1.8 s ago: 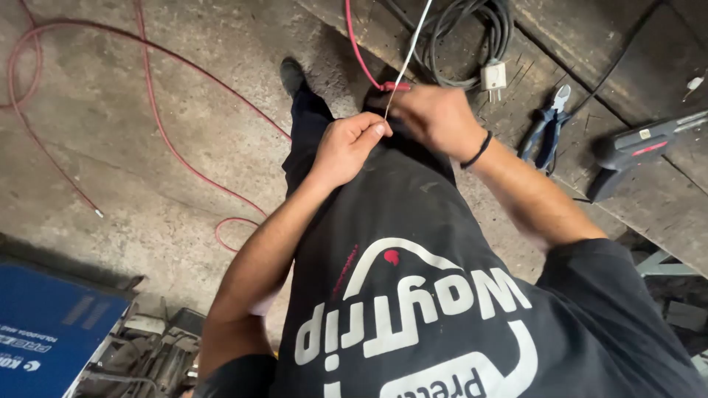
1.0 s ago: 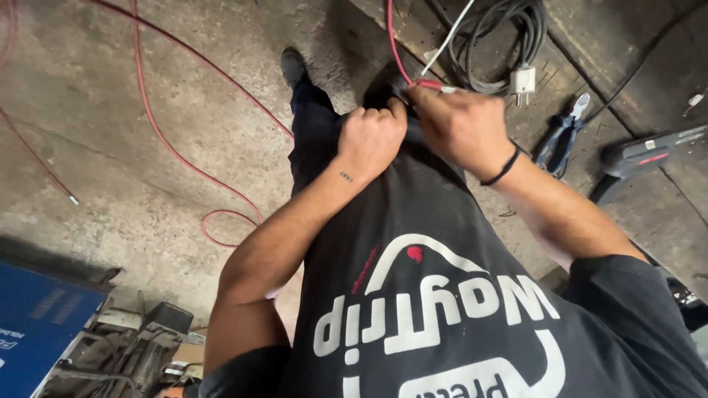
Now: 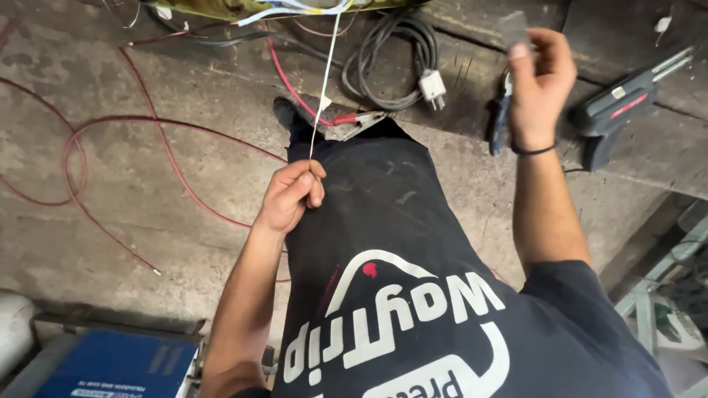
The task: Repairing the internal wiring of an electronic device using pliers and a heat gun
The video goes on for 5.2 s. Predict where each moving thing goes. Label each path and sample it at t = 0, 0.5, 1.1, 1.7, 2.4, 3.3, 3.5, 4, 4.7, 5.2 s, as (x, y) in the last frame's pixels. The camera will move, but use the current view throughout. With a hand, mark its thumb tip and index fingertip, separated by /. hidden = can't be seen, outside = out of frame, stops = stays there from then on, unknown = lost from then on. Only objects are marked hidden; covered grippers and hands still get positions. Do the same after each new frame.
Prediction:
flat metal blade: (514, 32) outside outside hidden hidden outside stops
white-sleeved copper wire: (326, 77) (332, 88) (334, 77) (333, 91) (347, 84) (320, 86) (306, 93) (316, 92) (332, 81) (344, 93)
left hand: (310, 175)/(323, 176) (319, 197)/(325, 186) (319, 156)/(320, 146) (300, 164)/(302, 165) (265, 170)/(270, 165) (270, 212)/(269, 203) (257, 199)/(255, 189) (210, 157)/(210, 151) (288, 170)/(286, 164) (281, 179)/(281, 172)
right hand: (518, 45)/(527, 35) outside outside (464, 144)/(466, 137) (374, 221)/(382, 213) (288, 146)/(286, 136) (271, 143)/(270, 134) (293, 211)/(299, 206) (327, 127)/(322, 134) (350, 132)/(346, 147)

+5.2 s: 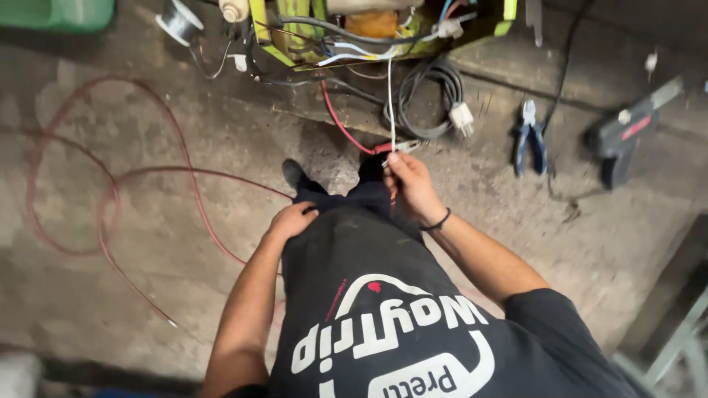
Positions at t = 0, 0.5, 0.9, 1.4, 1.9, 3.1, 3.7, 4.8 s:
blue-handled cutting pliers: (530, 134) (530, 134) (530, 134) (530, 134) (521, 131) (429, 141) (429, 141) (528, 98)
white-sleeved copper wire: (392, 116) (385, 130) (422, 147) (466, 101) (444, 63) (450, 47) (445, 56) outside
left hand: (317, 211)/(315, 205) (299, 169)/(306, 159) (398, 151)/(424, 136) (438, 112)/(439, 110) (431, 90)/(431, 95) (431, 78)/(446, 80) (427, 85)/(440, 87) (417, 11)/(432, 4)
right hand: (391, 155)/(387, 169) (384, 198)/(376, 210) (441, 193)/(429, 205) (506, 121)/(500, 128) (525, 119)/(552, 111) (428, 149)/(447, 110) (423, 152)/(438, 117) (514, 106)/(542, 99)

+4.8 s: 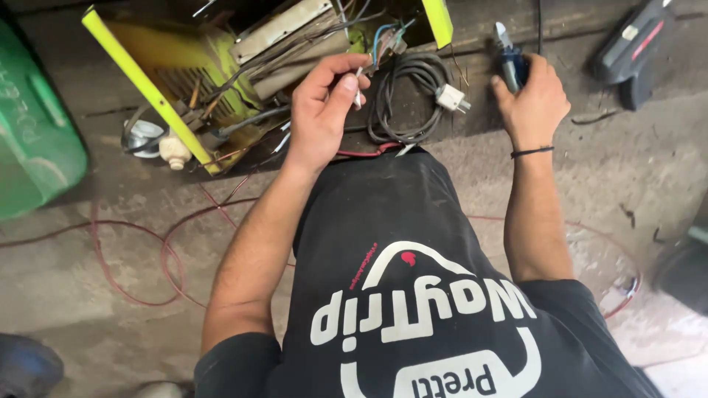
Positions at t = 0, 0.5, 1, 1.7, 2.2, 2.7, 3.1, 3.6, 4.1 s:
white-sleeved copper wire: (358, 88) (356, 87) (365, 99) (361, 119) (382, 130) (388, 133) (387, 131) (384, 126) (392, 98)
cable with blue and brown wires: (383, 40) (383, 40) (377, 43) (383, 46) (382, 46) (382, 50) (381, 55) (385, 44) (385, 56)
left hand: (353, 78)/(365, 62) (349, 80)/(357, 59) (358, 93)/(369, 87) (353, 117)/(364, 110) (375, 128)/(378, 124) (381, 131)/(382, 126) (381, 128)/(381, 126) (376, 124)/(379, 123) (382, 102)/(389, 96)
right hand: (495, 80)/(524, 62) (430, 119)/(426, 93) (386, 69)/(399, 21) (397, 73)/(385, 60) (384, 42)/(381, 28) (393, 44)/(381, 36) (396, 34)/(381, 43) (398, 38)/(383, 28) (413, 50)/(406, 66)

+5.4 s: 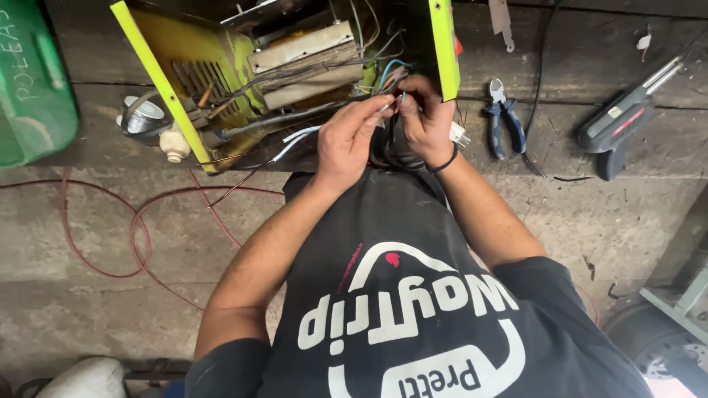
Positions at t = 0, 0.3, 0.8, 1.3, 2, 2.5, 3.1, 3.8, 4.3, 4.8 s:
white-sleeved copper wire: (386, 107) (385, 100) (387, 98) (384, 98) (386, 101) (384, 102) (388, 101) (385, 109) (382, 91) (393, 96)
cable with blue and brown wires: (392, 72) (390, 67) (390, 68) (388, 69) (388, 68) (388, 68) (386, 66) (385, 65) (385, 59) (391, 65)
left hand: (377, 114)/(388, 101) (376, 105)/(387, 90) (377, 104)/(391, 87) (374, 101)/(387, 84) (379, 102)/(389, 87) (377, 104)/(387, 89) (394, 97)/(388, 89) (390, 91)/(388, 90) (389, 83)/(377, 90) (395, 100)/(398, 82)
right hand: (405, 99)/(404, 87) (398, 95)/(398, 86) (398, 92)/(399, 78) (392, 89)/(396, 75) (393, 92)/(397, 75) (397, 90)/(398, 75) (396, 91)/(398, 79) (393, 96)/(396, 85) (390, 91)/(391, 83) (396, 96)/(398, 86)

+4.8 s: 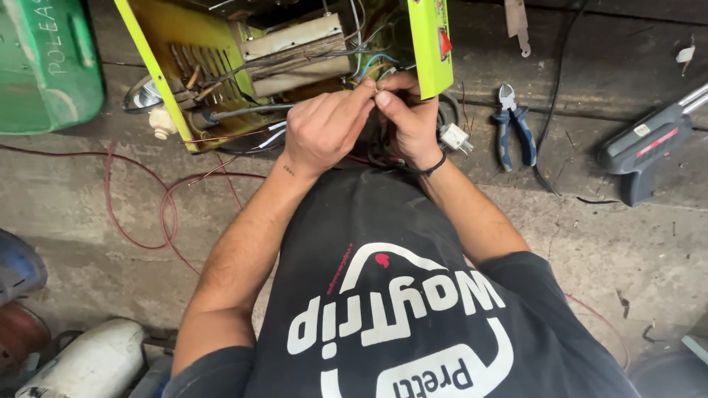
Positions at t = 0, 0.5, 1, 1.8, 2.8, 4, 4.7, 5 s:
white-sleeved copper wire: (373, 95) (374, 95) (357, 105) (374, 95) (371, 94) (373, 102) stops
left hand: (369, 98)/(370, 81) (367, 95)/(371, 91) (367, 106)/(371, 102) (369, 90)/(363, 92) (361, 91)/(366, 82) (369, 100)/(372, 101) (361, 92)/(367, 100) (362, 92)/(366, 105)

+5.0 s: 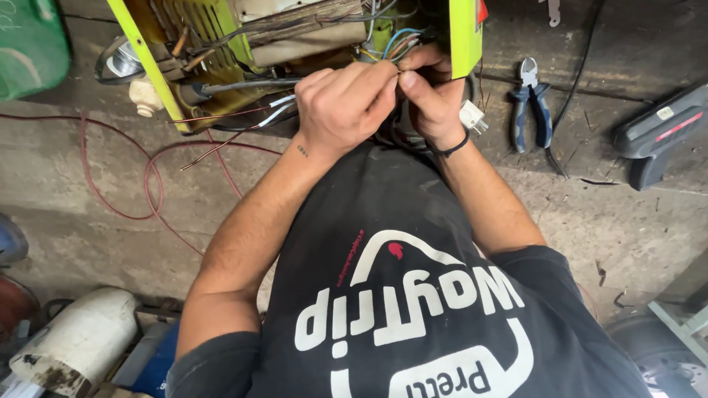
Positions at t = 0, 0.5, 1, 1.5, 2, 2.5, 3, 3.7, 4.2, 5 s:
white-sleeved copper wire: (396, 74) (366, 94) (394, 70) (391, 73) (383, 77) (393, 67) (391, 72) (380, 85) (379, 83) (390, 87)
left hand: (382, 67)/(384, 82) (389, 71)/(392, 75) (390, 76)/(390, 68) (382, 74)/(386, 71) (384, 80)/(386, 78) (376, 68)/(386, 65) (386, 70)/(375, 80) (379, 79)/(388, 76) (381, 78)/(389, 78) (389, 91)/(398, 82)
right hand: (403, 76)/(408, 67) (399, 78)/(402, 68) (402, 74)/(406, 65) (399, 76)/(402, 68) (396, 77)/(400, 69) (401, 71)/(406, 61) (399, 74)/(402, 63) (399, 76)/(402, 65) (404, 79)/(406, 68) (512, 115)/(541, 103)

